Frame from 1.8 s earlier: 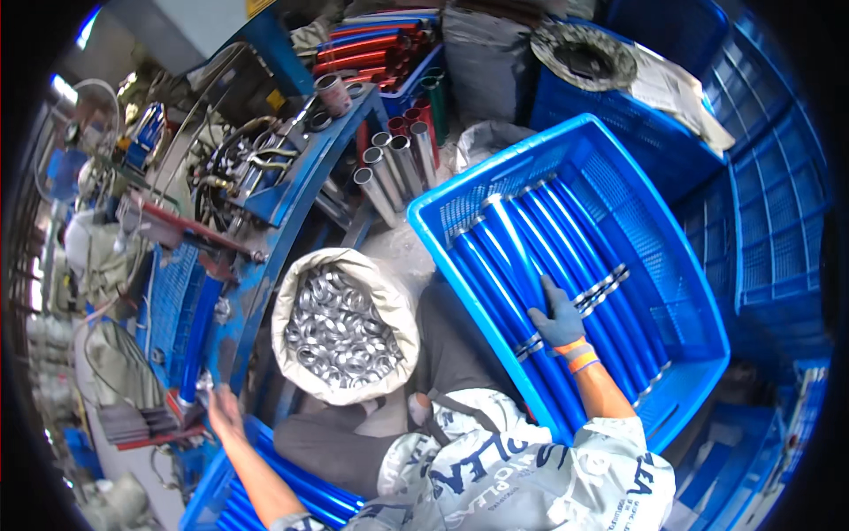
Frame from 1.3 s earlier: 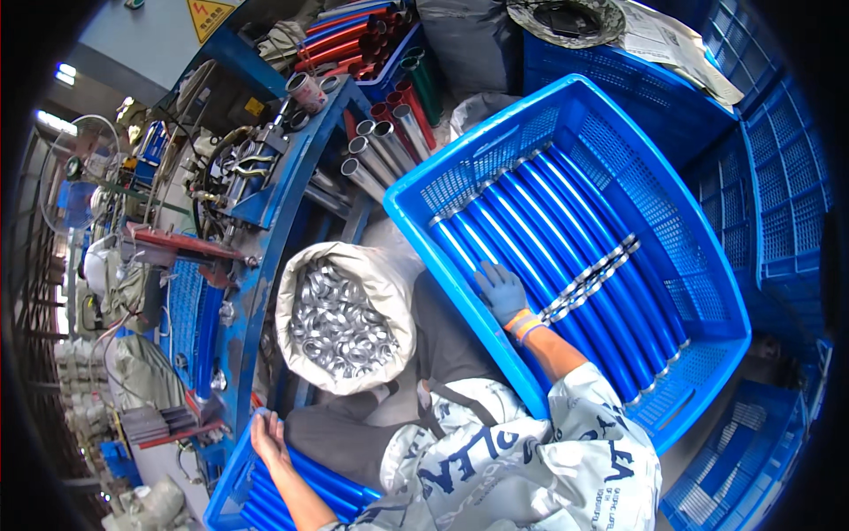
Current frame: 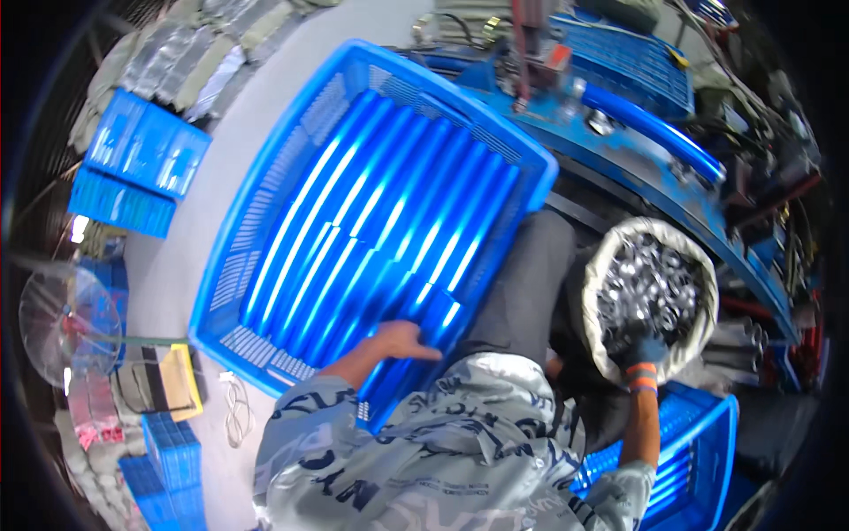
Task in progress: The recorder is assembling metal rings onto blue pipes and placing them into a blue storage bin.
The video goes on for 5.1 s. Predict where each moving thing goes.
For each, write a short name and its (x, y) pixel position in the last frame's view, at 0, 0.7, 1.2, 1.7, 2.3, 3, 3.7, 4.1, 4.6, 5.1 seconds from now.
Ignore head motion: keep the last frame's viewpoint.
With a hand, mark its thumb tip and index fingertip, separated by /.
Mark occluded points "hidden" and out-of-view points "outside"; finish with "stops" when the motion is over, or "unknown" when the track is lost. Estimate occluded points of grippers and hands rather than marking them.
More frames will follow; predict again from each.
blue pipe with metal end rings: (653, 129) (653, 129) (653, 129) (653, 129) (653, 129) (653, 129) (646, 75) hidden outside outside
blue pipe: (414, 348) (551, 244) (612, 299) (598, 289) (583, 257) (554, 220) (582, 178) (644, 127) (646, 120) (646, 120)
metal ring: hidden hidden (733, 372) (719, 361) (572, 188) (489, 166) (512, 111) (576, 80) hidden hidden
metal ring: hidden hidden (681, 391) (666, 379) (680, 351) (672, 279) (698, 228) (722, 175) hidden hidden
left hand: (438, 352)/(415, 336) (549, 284)/(542, 235) (606, 316)/(630, 294) (594, 312)/(621, 293) (558, 221)/(573, 228) (519, 197)/(539, 202) (576, 169)/(576, 168) (647, 117)/(642, 123) (595, 116)/(593, 120) (474, 183)/(462, 171)
right hand: (632, 345)/(646, 331) (648, 336)/(656, 328) (679, 377)/(685, 338) (656, 363)/(676, 327) (669, 364)/(659, 343) (666, 290)/(675, 256) (710, 132)/(719, 100) (735, 489)/(761, 495) outside outside

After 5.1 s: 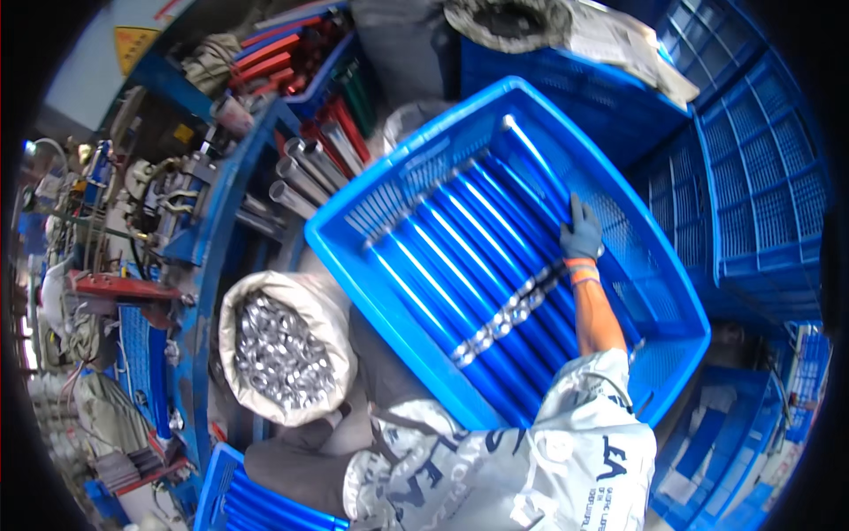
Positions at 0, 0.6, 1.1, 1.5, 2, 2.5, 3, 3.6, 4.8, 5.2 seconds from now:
blue pipe with metal end rings: (548, 186) (626, 251) (410, 300) (393, 319) hidden hidden hidden hidden hidden hidden
blue pipe: hidden hidden hidden hidden hidden (247, 504) (239, 494) (234, 505) (225, 511) (228, 510)
metal ring: hidden hidden hidden hidden hidden (231, 440) (194, 478) (179, 498) outside outside
metal ring: hidden hidden hidden hidden hidden hidden (252, 426) (250, 452) (228, 460) (225, 458)
left hand: (240, 528)/outside (198, 466)/(191, 465) (220, 520)/(217, 520) outside outside outside/(250, 523) (251, 519)/(233, 502) (244, 528)/(226, 511) (223, 517)/(219, 503) (226, 512)/(223, 500)
right hand: (564, 226)/(575, 195) (630, 301)/(650, 277) (434, 324)/(439, 293) (360, 292)/(363, 270) (288, 400)/(288, 389) (260, 402)/(254, 396) (242, 441)/(230, 406) (241, 465)/(220, 421) (239, 471)/(219, 428) (239, 461)/(220, 436)

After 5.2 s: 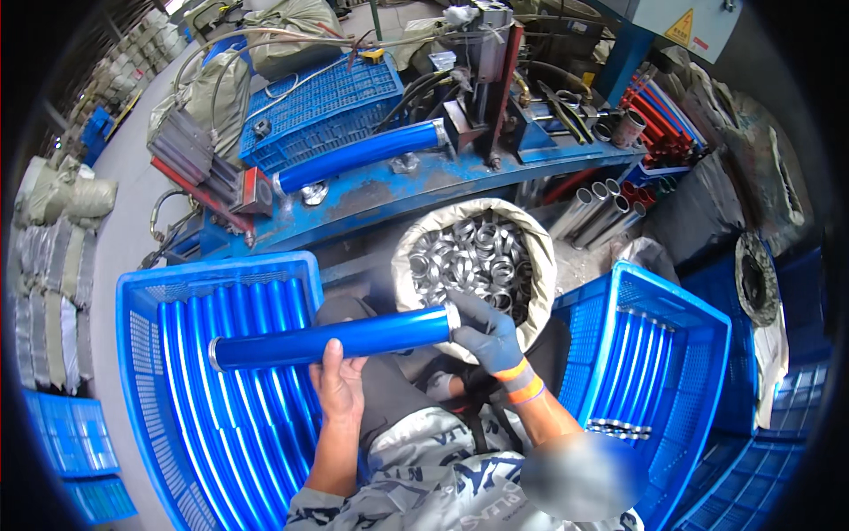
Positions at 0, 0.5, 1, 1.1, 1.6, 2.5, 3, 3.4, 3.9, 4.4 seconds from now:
blue pipe: (359, 154) (341, 155) (350, 111) (552, 93) (697, 351) (604, 371) hidden hidden hidden hidden
blue pipe: (334, 341) (278, 321) (324, 238) (352, 180) (351, 158) stops
blue pipe: hidden hidden hidden hidden hidden hidden hidden hidden (311, 314) (390, 339)
metal ring: (277, 183) (256, 180) (226, 60) outside (748, 269) hidden hidden hidden hidden hidden
metal ring: (439, 133) (420, 123) hidden hidden hidden hidden hidden hidden hidden hidden
metal ring: (215, 354) (177, 365) (207, 254) (235, 194) (266, 182) hidden hidden hidden (276, 184) (276, 184)
metal ring: (451, 320) (350, 264) (429, 201) (457, 147) (436, 130) hidden hidden hidden (448, 134) (448, 134)
left hand: (333, 342)/(335, 326) (251, 337)/(275, 319) (313, 236)/(318, 233) (345, 174)/(344, 178) (353, 144)/(359, 162) (335, 239)/(333, 233) (311, 483)/(299, 482) (348, 501)/(340, 492) (328, 398)/(311, 366) (332, 377)/(333, 341)
right hand: (453, 336)/(451, 294) (361, 170)/(365, 136) (452, 161)/(457, 107) (554, 216)/(581, 166) (666, 399)/(681, 389) (595, 395)/(603, 386) (541, 327)/(545, 302) (490, 327)/(494, 326) (495, 306)/(488, 303) (511, 341)/(499, 293)

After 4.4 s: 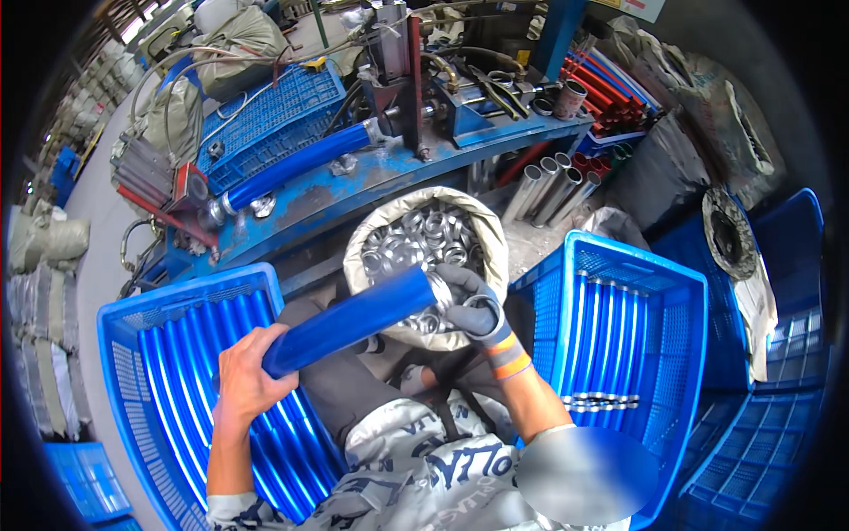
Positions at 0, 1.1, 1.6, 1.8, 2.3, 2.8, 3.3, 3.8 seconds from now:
blue pipe: (297, 166) (297, 166) (297, 166) (297, 166) (294, 170) (495, 35) (665, 278) (623, 351)
blue pipe: (338, 327) (271, 328) (304, 326) (294, 322) (230, 339) (279, 206) (285, 164) (290, 160)
metal ring: (225, 204) (225, 204) (225, 204) (225, 204) (214, 200) outside (688, 184) (638, 280)
metal ring: (438, 288) (143, 311) (185, 343) (175, 341) (132, 375) (160, 234) (204, 199) hidden
metal ring: (480, 313) (438, 298) (420, 303) (406, 295) (303, 294) (398, 178) (369, 135) hidden
left hand: (291, 368)/(286, 334) (273, 334)/(273, 308) (295, 333)/(303, 314) (288, 329)/(294, 312) (219, 352)/(241, 336) (281, 214)/(284, 209) (284, 158)/(293, 168) (272, 173)/(286, 186)
right hand: (451, 313)/(437, 271) (459, 298)/(436, 299) (422, 328)/(425, 276) (410, 321)/(404, 273) (317, 157)/(316, 130) (443, 164)/(469, 102) (638, 343)/(663, 322) (602, 385)/(630, 368)

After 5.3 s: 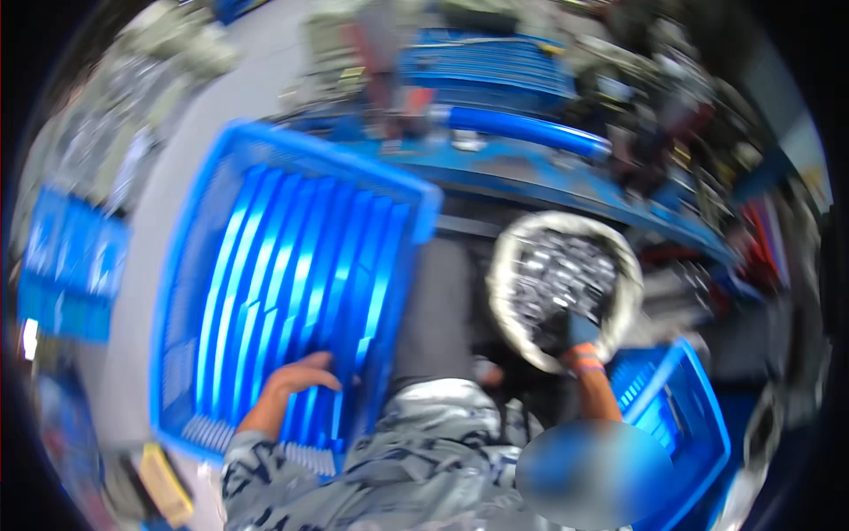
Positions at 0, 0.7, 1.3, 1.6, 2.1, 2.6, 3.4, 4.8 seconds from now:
blue pipe: (524, 129) (524, 129) (524, 129) (524, 129) (524, 129) (524, 129) (524, 129) (654, 439)
blue pipe: hidden (541, 289) (535, 306) (533, 310) (520, 235) (516, 280) (454, 220) (501, 95)
metal ring: hidden (611, 338) (609, 331) (608, 334) (519, 156) (350, 223) (318, 219) hidden
metal ring: hidden hidden (596, 368) (595, 370) (584, 323) (578, 314) (540, 232) hidden
left hand: (341, 390)/(354, 374) (465, 310)/(476, 271) (451, 304)/(480, 273) (448, 308)/(479, 277) (471, 294)/(468, 256) (463, 266)/(476, 256) (399, 221)/(421, 215) (456, 84)/(481, 96)
right hand: (557, 332)/(561, 321) (597, 326)/(582, 314) (585, 353)/(603, 302) (599, 350)/(599, 302) (585, 321)/(576, 312) (579, 329)/(585, 300) (568, 173)/(576, 151) (638, 459)/(664, 457)

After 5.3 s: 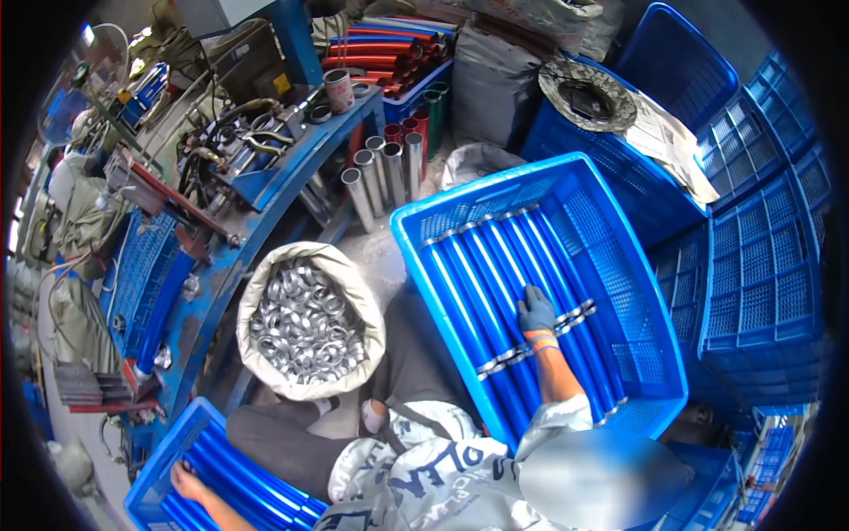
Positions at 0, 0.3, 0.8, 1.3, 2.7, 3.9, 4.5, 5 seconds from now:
blue pipe: (162, 312) (162, 312) (162, 312) (162, 312) (162, 312) (162, 312) (158, 309) (339, 118)
blue pipe: hidden hidden hidden (224, 506) (185, 436) (217, 449) (198, 471) (149, 325)
metal ring: hidden hidden (129, 391) (129, 391) (129, 391) (129, 391) (128, 368) (196, 66)
metal ring: hidden hidden hidden hidden (147, 380) (176, 508) outside (121, 395)
metal ring: hidden hidden hidden hidden (307, 354) (252, 385) (217, 399) (184, 250)
left hand: (174, 459)/(173, 459) (238, 489)/(223, 507) (245, 502)/(232, 523) (236, 501)/(230, 518) (223, 465)/(202, 449) (206, 466)/(206, 445) (192, 493)/(194, 469) (139, 333)/(147, 327)
right hand: (523, 301)/(531, 286) (500, 255)/(504, 240) (330, 313)/(318, 293) (334, 308)/(332, 299) (298, 351)/(296, 349) (260, 395)/(244, 359) (173, 276)/(152, 264) (347, 243)/(344, 181)

